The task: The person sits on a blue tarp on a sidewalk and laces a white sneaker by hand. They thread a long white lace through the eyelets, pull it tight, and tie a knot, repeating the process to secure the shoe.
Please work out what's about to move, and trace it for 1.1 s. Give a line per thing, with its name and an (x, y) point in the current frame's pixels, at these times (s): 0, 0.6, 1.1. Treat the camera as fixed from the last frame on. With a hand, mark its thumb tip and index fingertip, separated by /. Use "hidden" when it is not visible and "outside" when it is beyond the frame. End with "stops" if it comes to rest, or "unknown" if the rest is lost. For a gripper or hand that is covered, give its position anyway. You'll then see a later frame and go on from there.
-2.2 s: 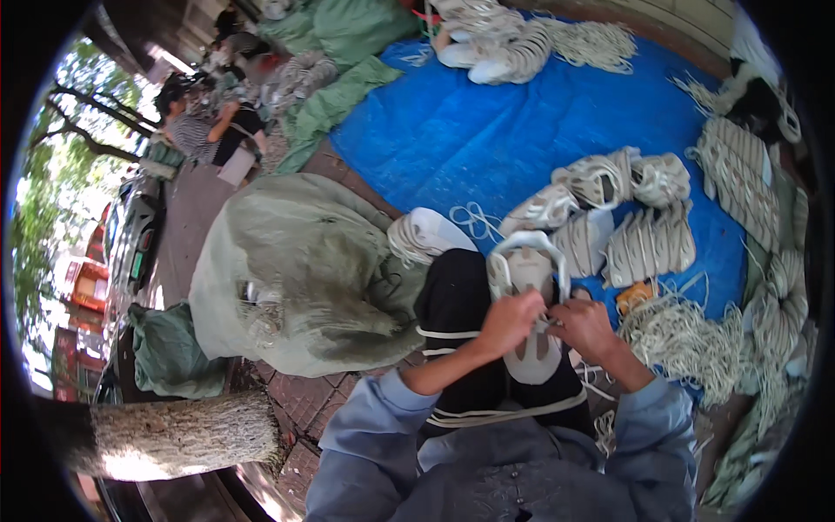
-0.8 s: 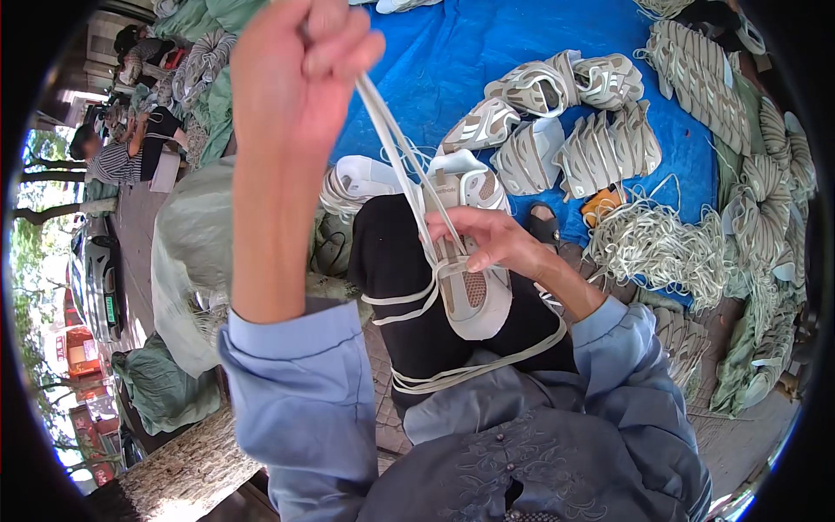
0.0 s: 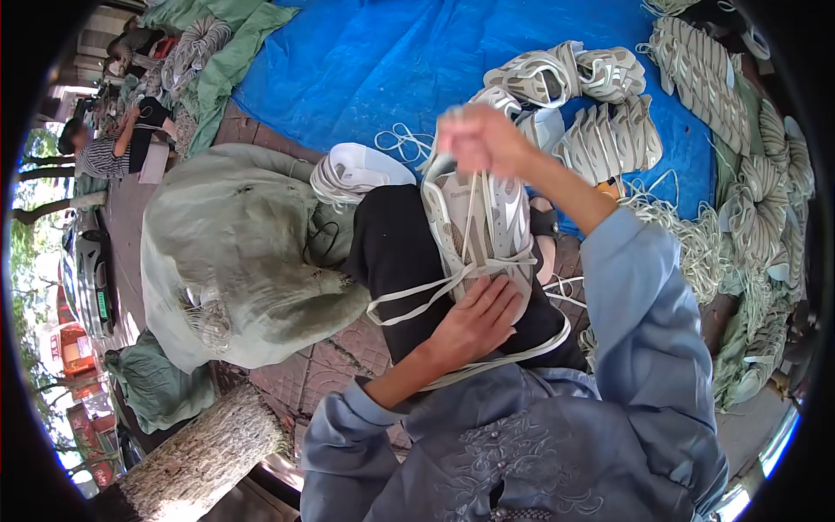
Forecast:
long white shoelace: (475, 254) (493, 235) (483, 239)
left hand: (510, 329)/(516, 296) (473, 309)/(469, 289) (443, 275)/(448, 272)
right hand: (440, 120)/(447, 144) outside/(481, 2) (502, 29)/(494, 50)

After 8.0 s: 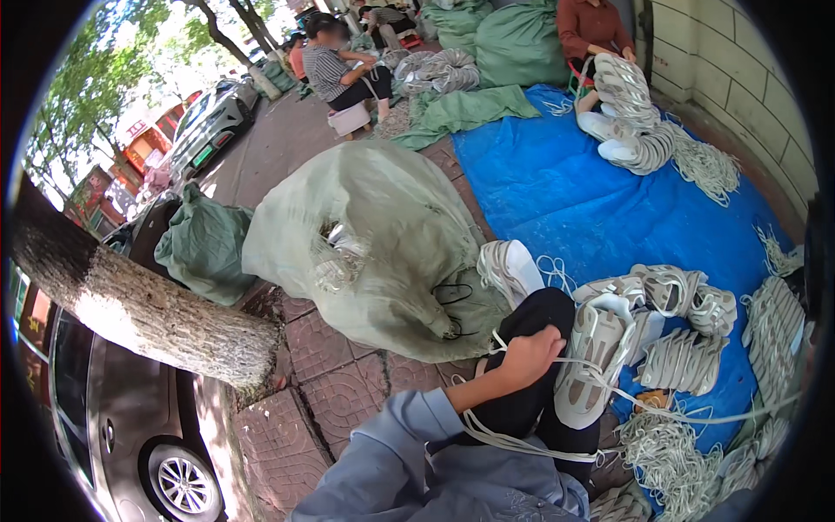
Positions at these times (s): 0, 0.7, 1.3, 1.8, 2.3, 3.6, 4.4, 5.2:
long white shoelace: (594, 375) (580, 364) (574, 367) (570, 369) (573, 375) (576, 384) (566, 378) (568, 384)
left hand: (559, 343)/(552, 341) (516, 381)/(536, 371) (512, 381)/(518, 375) (508, 378)/(508, 373) (563, 366)/(566, 364) (568, 377)/(578, 362) (569, 363)/(564, 368) (569, 366)/(565, 361)
right hand: (792, 348)/(788, 347) (603, 374)/(599, 373) (586, 376)/(588, 368) (590, 379)/(590, 371) (580, 388)/(583, 378) (577, 393)/(577, 384) (577, 381)/(579, 377) (572, 385)/(572, 379)

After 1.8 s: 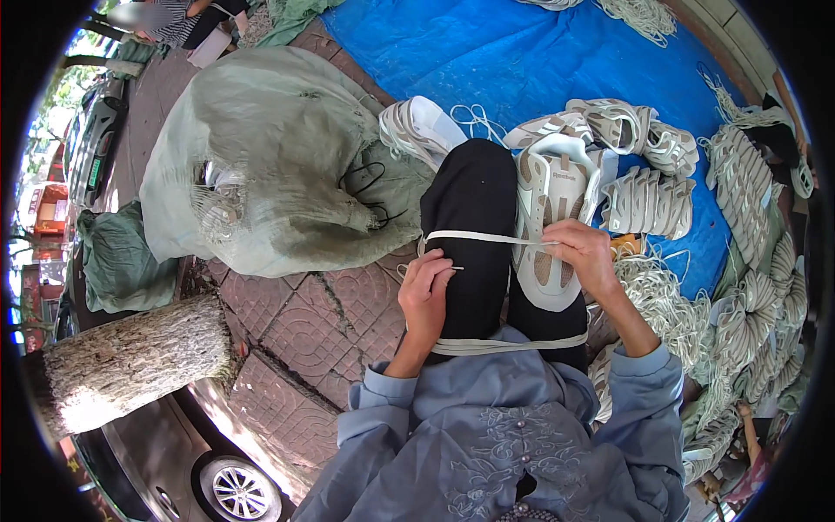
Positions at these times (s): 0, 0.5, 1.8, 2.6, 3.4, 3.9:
white and beige sneaker upper: (555, 222) (550, 222) (543, 217) (535, 218) (530, 217) (524, 223)
long white shoelace: (522, 241) (529, 248) (534, 255) (520, 250) (525, 257) (548, 248)
left hand: (449, 270)/(445, 265) (512, 239)/(516, 235) (522, 248)/(530, 229) (518, 231)/(513, 237) (520, 235)/(512, 229) (552, 226)/(548, 225)
right hand: (551, 249)/(549, 239) (542, 262)/(542, 249) (539, 267)/(536, 255) (535, 253)/(536, 247) (530, 258)/(528, 251) (565, 256)/(563, 259)

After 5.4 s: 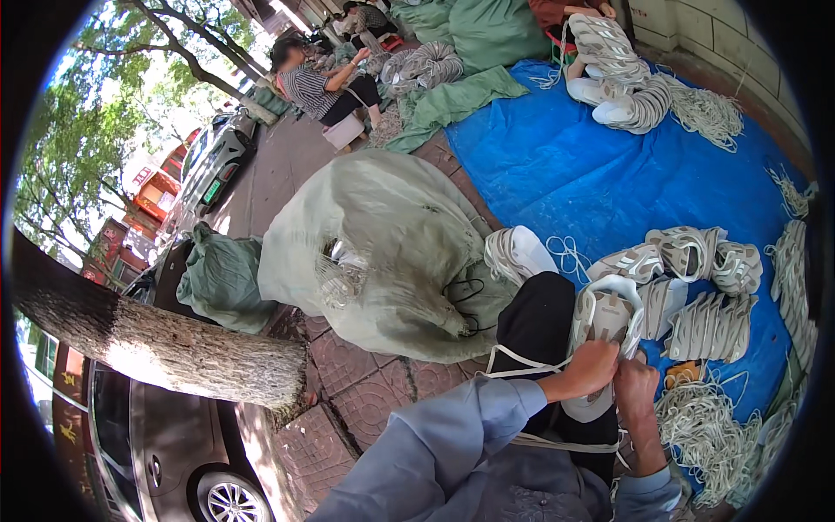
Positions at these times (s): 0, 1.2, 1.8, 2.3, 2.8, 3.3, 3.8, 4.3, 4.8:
long white shoelace: (574, 373) (592, 377) (587, 345) (603, 348) (597, 346) (602, 347) (598, 352) (602, 346) (602, 346)
left hand: (612, 359)/(607, 359) (609, 356)/(606, 355) (568, 265)/(570, 260) (355, 195)/(353, 198) (543, 315)/(546, 307) (577, 367)/(589, 354) (581, 358)/(585, 352) (573, 340)/(580, 336) (573, 339)/(581, 336)
right hand: (615, 365)/(623, 374) (616, 367)/(622, 368) (599, 364)/(602, 341) (770, 266)/(770, 280) (643, 493)/(635, 481) (619, 503)/(622, 498) (615, 354)/(609, 347) (666, 334)/(665, 324) (667, 335)/(666, 324)

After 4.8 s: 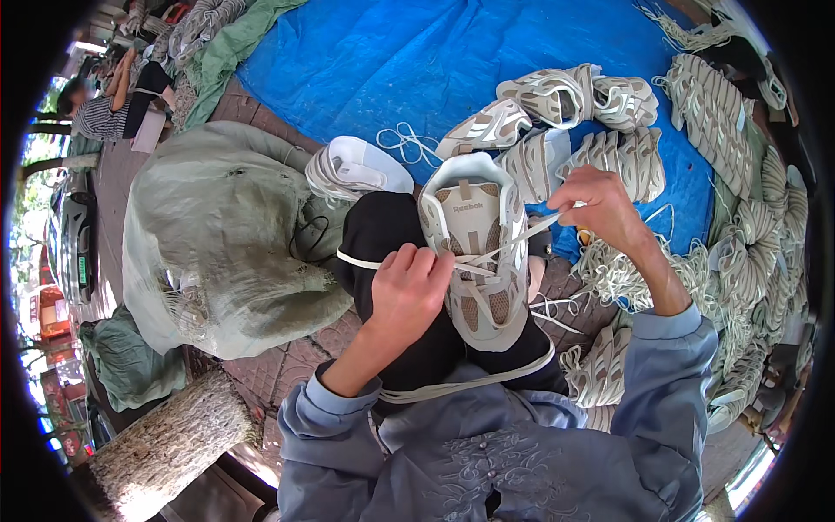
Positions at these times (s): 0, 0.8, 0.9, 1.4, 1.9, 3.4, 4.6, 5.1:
left hand: (438, 267)/(444, 262) (447, 270)/(453, 252) (450, 270)/(454, 254) (459, 258)/(455, 254) (451, 258)/(453, 254) (298, 246)/(303, 232) (110, 250)/(113, 241) (77, 365)/(78, 360)
right hand: (567, 218)/(560, 206) (556, 200)/(554, 190) (517, 286)/(523, 265) (516, 269)/(503, 250) (527, 298)/(526, 291) (504, 269)/(512, 262) (724, 145)/(715, 132) unknown

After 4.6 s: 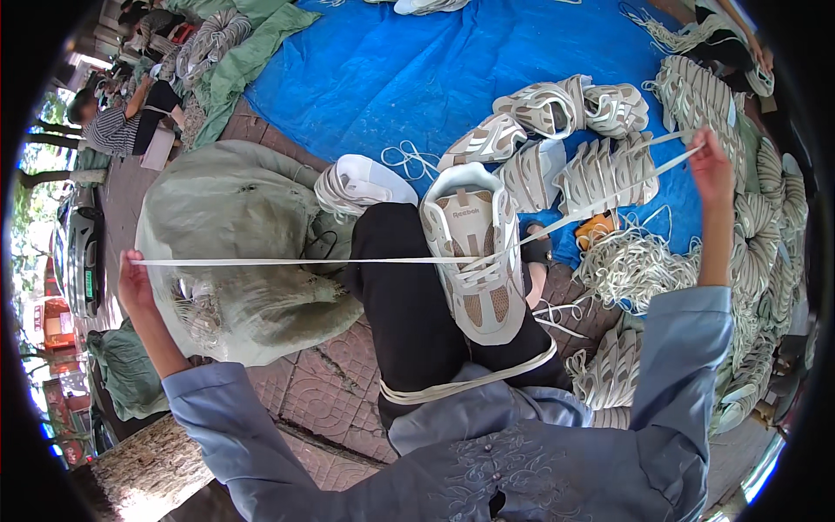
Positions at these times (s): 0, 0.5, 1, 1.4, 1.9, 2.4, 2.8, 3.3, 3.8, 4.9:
white and beige sneaker upper: (475, 252) (475, 252) (475, 252) (483, 248) (481, 251) (470, 252) (463, 252) (449, 258) (448, 250) (469, 255)
long white shoelace: (480, 265) (485, 265) (482, 287) (463, 273) (464, 283) (480, 278) (489, 275) (475, 280) (466, 275) (479, 282)
left hand: (118, 261)/(121, 252) (81, 373)/(82, 368) (142, 286)/(144, 275) (441, 266)/(443, 262) (446, 279)/(451, 268) (454, 267)/(445, 266) (470, 262)/(473, 258) (475, 251)/(474, 254) (447, 277)/(444, 281) (460, 288)/(469, 291)

